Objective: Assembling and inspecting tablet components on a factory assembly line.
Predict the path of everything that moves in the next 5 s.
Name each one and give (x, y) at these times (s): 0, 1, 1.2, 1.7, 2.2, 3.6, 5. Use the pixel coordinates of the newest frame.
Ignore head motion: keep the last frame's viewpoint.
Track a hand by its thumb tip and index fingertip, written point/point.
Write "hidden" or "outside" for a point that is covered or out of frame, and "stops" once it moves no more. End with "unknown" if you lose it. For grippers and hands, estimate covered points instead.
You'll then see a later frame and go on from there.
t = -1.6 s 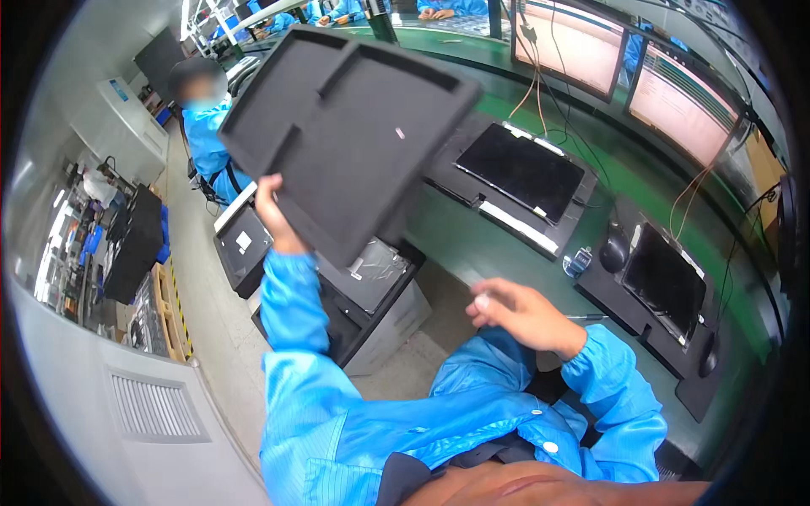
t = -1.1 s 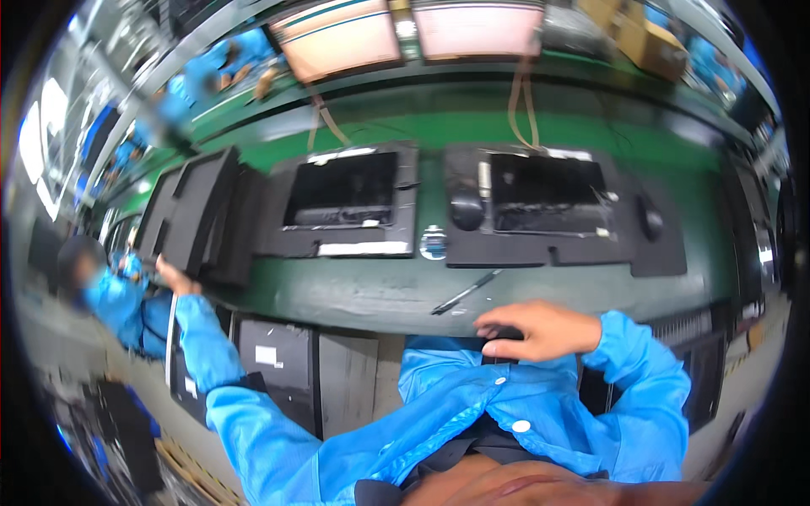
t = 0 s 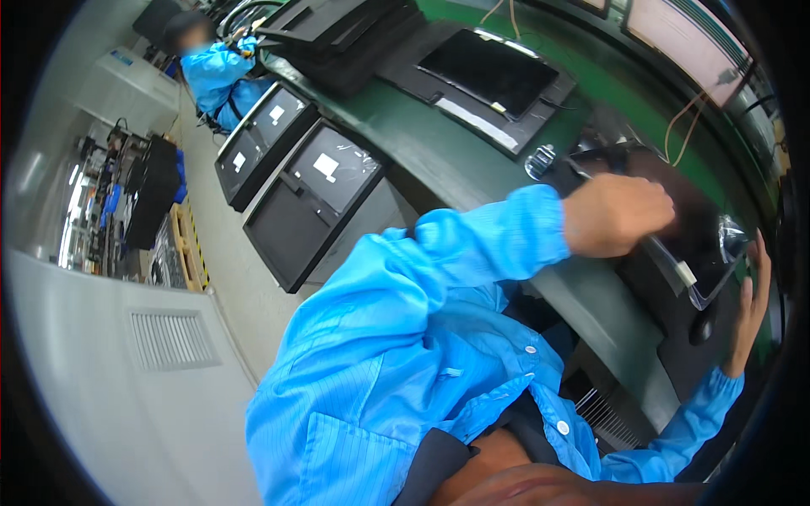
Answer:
black foam tray: (316, 18) (316, 18) (316, 18) (316, 18) (316, 18) hidden (292, 20)
black tablet with white label: (664, 221) (288, 230) (285, 223) (282, 223) (285, 216) (283, 227) (283, 227)
black pen: (540, 224) (540, 224) (540, 224) (540, 224) (540, 224) (346, 192) (316, 33)
black cable with white plug: (684, 265) (664, 283) (664, 283) (664, 283) (664, 283) hidden hidden
left hand: (631, 224)/(657, 210) (285, 222)/(261, 214) (350, 225)/(323, 204) (331, 232)/(320, 207) (316, 201)/(302, 192) (281, 220)/(278, 211) (278, 212)/(278, 211)
right hand: (740, 270)/(752, 237) (699, 315)/(718, 303) (698, 318)/(716, 307) (697, 322)/(712, 309) (713, 315)/(729, 303) (336, 195)/(338, 193) (315, 48)/(314, 36)

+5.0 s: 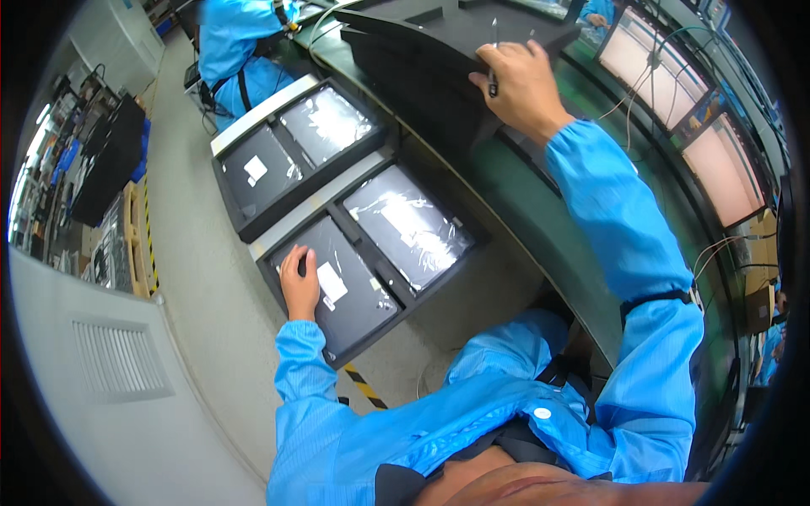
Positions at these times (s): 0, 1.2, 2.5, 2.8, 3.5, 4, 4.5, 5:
black foam tray: (462, 25) (361, 269) (401, 265) (377, 266) (350, 255) (344, 254) (505, 260) (505, 260)
black pen: (494, 63) (462, 257) hidden (467, 242) (491, 273) (463, 253) (591, 330) (630, 332)
black foam sheet: hidden (425, 74) (468, 37) stops
left hand: (310, 257)/(307, 253) (254, 320)/(228, 318) (390, 106)/(399, 62) (266, 215)/(236, 196) (265, 283)/(261, 287) (249, 287)/(250, 289) (491, 315)/(501, 291) (598, 336)/(623, 322)
right hand: (480, 80)/(484, 64) (473, 278)/(455, 264) (464, 313)/(455, 306) (471, 265)/(458, 246) (477, 273)/(481, 257) (457, 251)/(457, 232) (567, 344)/(579, 336) (707, 385)/(707, 381)

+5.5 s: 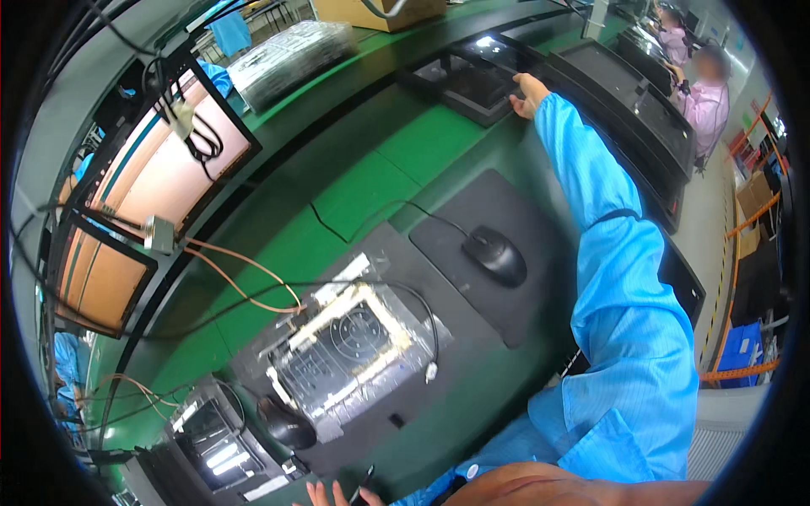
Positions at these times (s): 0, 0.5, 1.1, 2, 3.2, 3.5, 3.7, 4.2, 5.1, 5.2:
black foam tray: (475, 76) (459, 69) (574, 191) (569, 209) (569, 201) stops
glossy black tablet: (500, 53) (490, 56) (595, 212) (605, 229) (530, 364) (445, 410) (372, 467) (289, 473) (284, 457) (307, 435)
glossy black tablet: (458, 83) (432, 66) (535, 140) (541, 183) (535, 168) stops
black cable with white plug: (432, 371) (432, 371) (432, 371) (432, 371) (432, 371) (428, 370) (426, 370) (356, 455) (371, 435) (380, 410)
left hand: (358, 489)/(337, 484) (354, 492)/(331, 487) (346, 483)/(327, 484) (361, 467)/(331, 465) (511, 466)/(477, 405) (472, 461)/(468, 440) outside/(371, 483) outside/(302, 505) (305, 502)/(297, 474) (329, 489)/(322, 457)
right hand: (514, 79)/(519, 87) (502, 65)/(492, 63) (640, 149)/(626, 149) (545, 251)/(562, 234) (527, 355)/(506, 299) (390, 419)/(382, 420) (429, 353)/(408, 335) (377, 457)/(360, 447) (383, 476)/(381, 446) (393, 448)/(376, 407)

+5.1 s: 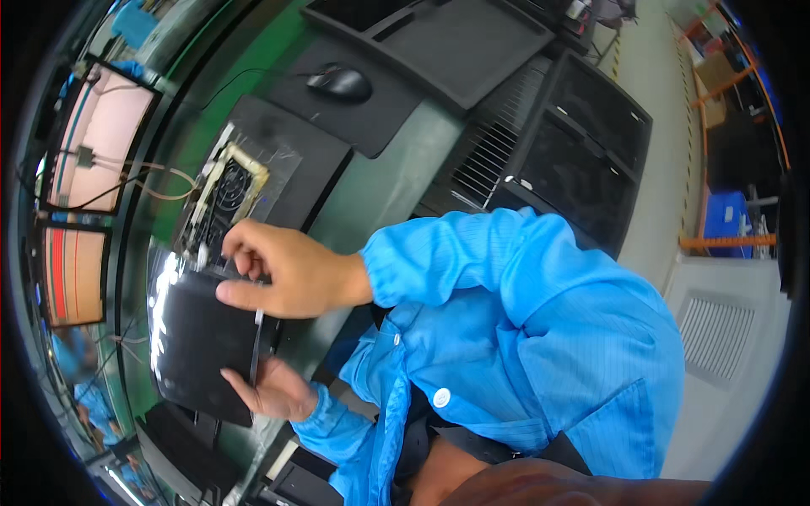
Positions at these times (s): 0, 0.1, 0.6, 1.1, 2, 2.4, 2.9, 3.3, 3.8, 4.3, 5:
black tablet with white label: (171, 369) (171, 369) (171, 369) (171, 369) (171, 369) (171, 369) (174, 370) (168, 432) (550, 180) (576, 185) hidden
glossy black tablet: (205, 335) (206, 296) (261, 175) (240, 208) (235, 206) (230, 199) stops
glossy black tablet: (358, 10) (358, 10) (358, 10) (358, 10) (358, 10) (358, 10) (358, 10) (358, 10) hidden hidden outside
black cable with white plug: (228, 259) (234, 234) (272, 132) stops
left hand: (221, 377)/(214, 348) (223, 346)/(216, 312) (257, 297)/(206, 279) (257, 281)/(207, 264) (252, 271)/(209, 261) (219, 294)/(182, 279) (218, 365)/(178, 360) (182, 449)/(180, 444) (389, 336)/(384, 296) (363, 296)/(362, 273) (363, 302)/(361, 289)
right hand: (231, 297)/(235, 268) (238, 264)/(239, 239) (300, 112)/(292, 115) (305, 196)/(280, 146) (304, 181)/(286, 149) (234, 222)/(207, 201) (189, 323)/(185, 311) (163, 400)/(102, 365) (576, 125)/(573, 124) (589, 155)/(592, 155) outside

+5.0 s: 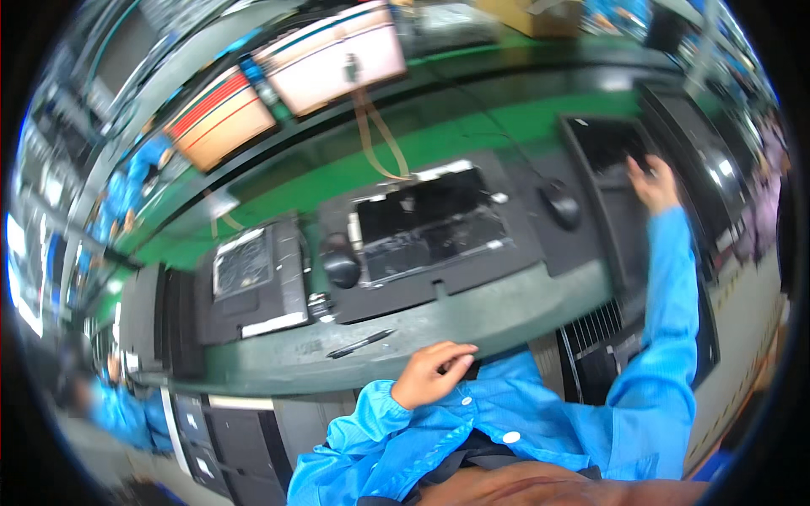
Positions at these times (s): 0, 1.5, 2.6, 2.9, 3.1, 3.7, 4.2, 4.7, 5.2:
glossy black tablet: (610, 145) (254, 349) (245, 342) (248, 346) (266, 358) (310, 384) (313, 382) (251, 343) (260, 262)
black cable with small plug: hidden (303, 269) (270, 299) (246, 308) (237, 296) (270, 360) (276, 360) (230, 303) (230, 303)
left hand: (469, 364)/(474, 353) (252, 372)/(251, 356) (240, 365)/(241, 352) (239, 365)/(241, 348) (256, 388)/(253, 370) (294, 427)/(290, 402) (296, 426)/(290, 398) (228, 358)/(228, 338) (258, 314)/(222, 286)
right hand: (648, 158)/(638, 167) (314, 261)/(321, 240) (281, 308)/(275, 298) (262, 312)/(253, 302) (257, 295)/(244, 287) (292, 345)/(273, 349) (308, 343)/(284, 353) (272, 331)/(264, 316) (277, 265)/(279, 254)

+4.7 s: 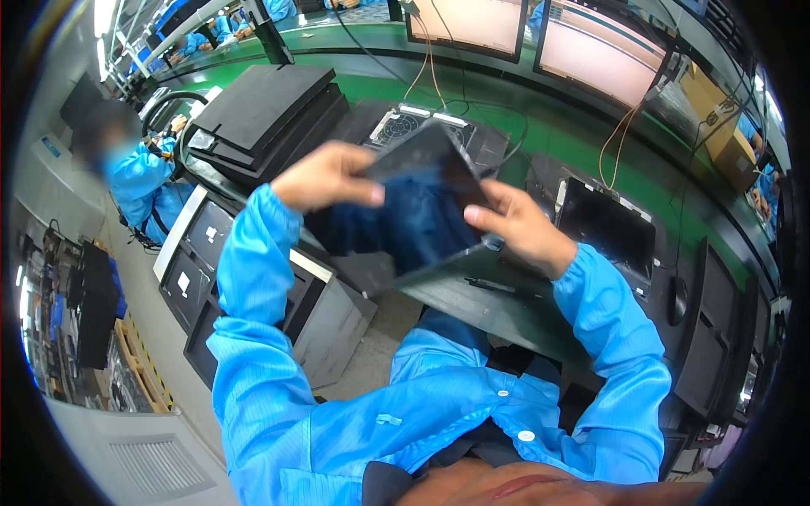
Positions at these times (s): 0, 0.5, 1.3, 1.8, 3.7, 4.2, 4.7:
black foam tray: (706, 331) (706, 331) (706, 331) (706, 331) (706, 331) (709, 346) (706, 268)
glossy black tablet: (405, 209) (437, 146) (436, 145) (443, 144) (468, 152) stops
left hand: (379, 205)/(388, 186) (401, 186)/(382, 136) (389, 175)/(378, 135) (372, 170)/(367, 133) (553, 299)/(583, 268) (564, 349)/(569, 349) (590, 425)/(618, 352)
right hand: (467, 218)/(455, 197) (472, 164)/(475, 157) (457, 200)/(469, 183) (448, 202)/(462, 182) (682, 333)/(706, 313) (658, 394)/(673, 388) (575, 411)/(579, 414)

